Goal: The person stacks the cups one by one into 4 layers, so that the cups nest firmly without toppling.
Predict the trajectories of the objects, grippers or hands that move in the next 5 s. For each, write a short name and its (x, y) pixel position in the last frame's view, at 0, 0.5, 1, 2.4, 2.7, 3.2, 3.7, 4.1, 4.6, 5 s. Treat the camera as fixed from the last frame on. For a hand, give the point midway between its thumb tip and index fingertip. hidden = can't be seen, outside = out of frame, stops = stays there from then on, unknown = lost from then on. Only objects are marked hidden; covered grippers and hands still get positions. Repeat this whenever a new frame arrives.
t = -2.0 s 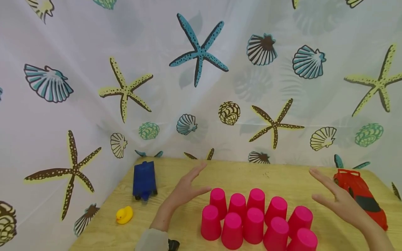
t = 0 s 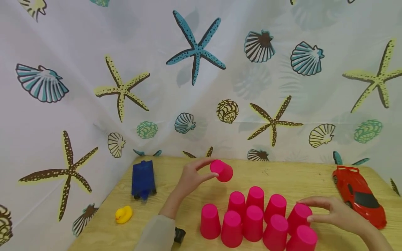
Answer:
pink plastic cup: (222, 171) (233, 170) (235, 176) stops
pink plastic cup: (300, 215) (300, 216) (300, 217) (303, 214) (307, 204) (296, 181) (273, 172) (263, 174) (254, 177) (252, 176)
left hand: (205, 162) (217, 161) (220, 165) (218, 159) (206, 159) (201, 188) (200, 202) stops
right hand: (283, 200) (283, 200) (283, 200) (287, 197) (292, 189) (285, 173) (263, 164) (252, 164) (242, 166) (239, 165)

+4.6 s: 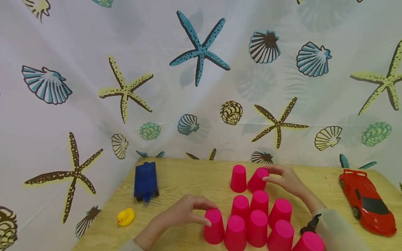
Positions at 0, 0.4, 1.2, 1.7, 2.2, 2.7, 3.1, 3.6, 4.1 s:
pink plastic cup: (214, 226) (213, 226) (213, 226) (203, 191) (230, 160) (267, 161) (277, 169) (279, 179) (276, 182)
left hand: (203, 206) (202, 206) (201, 206) (189, 177) (212, 150) (248, 150) (262, 158) (268, 167) (266, 170)
right hand: (246, 168) (243, 167) (256, 164) (285, 176) (294, 204) (288, 219) (290, 222) stops

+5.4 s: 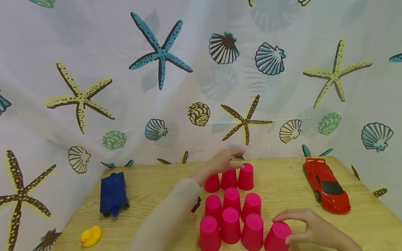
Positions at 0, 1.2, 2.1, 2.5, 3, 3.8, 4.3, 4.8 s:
pink plastic cup: (278, 236) (272, 175) (264, 178) (263, 178) stops
pink plastic cup: (210, 234) (210, 234) (209, 236) (208, 236) (207, 237) (181, 180) (205, 155) (217, 157)
left hand: (229, 156) (188, 212) (194, 217) (193, 217) (192, 217) (166, 169) (189, 145) (203, 147)
right hand: (260, 217) (258, 167) (247, 167) (245, 165) (247, 164) (248, 187) (237, 212) (235, 213)

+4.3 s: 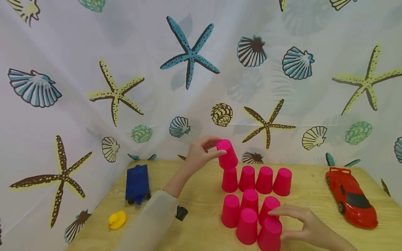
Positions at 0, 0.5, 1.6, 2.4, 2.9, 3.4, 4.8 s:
pink plastic cup: (227, 154) (238, 157) (240, 157) (238, 161) stops
pink plastic cup: (270, 235) (270, 235) (272, 236) (315, 195) (305, 166) (290, 161) (279, 161)
left hand: (211, 144) (224, 146) (227, 146) (208, 150) (212, 184) (217, 193) (218, 196)
right hand: (257, 212) (254, 214) (256, 215) (304, 183) (294, 160) (278, 153) (263, 150)

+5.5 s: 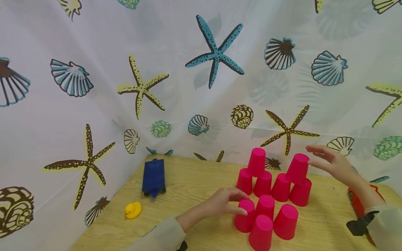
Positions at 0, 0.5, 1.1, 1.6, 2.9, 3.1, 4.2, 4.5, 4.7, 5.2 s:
pink plastic cup: (245, 215) (241, 203) (247, 153) (276, 149) (280, 166) (279, 165) stops
pink plastic cup: (286, 222) (286, 222) (286, 222) (286, 221) (291, 227) (291, 227) (291, 227) (294, 227) (300, 226) (328, 194)
left hand: (232, 197) (228, 186) (230, 142) (258, 138) (267, 156) (266, 154) (264, 151) (262, 142) (256, 138) (241, 171)
right hand: (286, 152) (303, 164) (281, 191) (271, 198) (276, 203) unknown

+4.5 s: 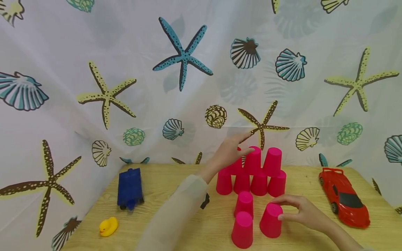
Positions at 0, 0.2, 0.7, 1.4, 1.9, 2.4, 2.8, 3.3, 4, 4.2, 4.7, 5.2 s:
pink plastic cup: (271, 220) (277, 218) (299, 184) (287, 142) (274, 139) (269, 140) stops
pink plastic cup: (242, 230) (242, 230) (242, 230) (242, 230) (242, 232) (242, 232) (242, 232) (241, 232) (218, 185) (216, 163) (228, 135) (240, 136)
left hand: (237, 140) (230, 137) (217, 171) (228, 208) (228, 211) (228, 212) (227, 212) (226, 213) (200, 172) (198, 152) (209, 126) (224, 126)
right hand: (256, 199) (261, 198) (288, 173) (279, 135) (263, 131) (257, 130) (251, 129) (253, 127) (268, 148) (258, 161) (233, 183) (229, 191)

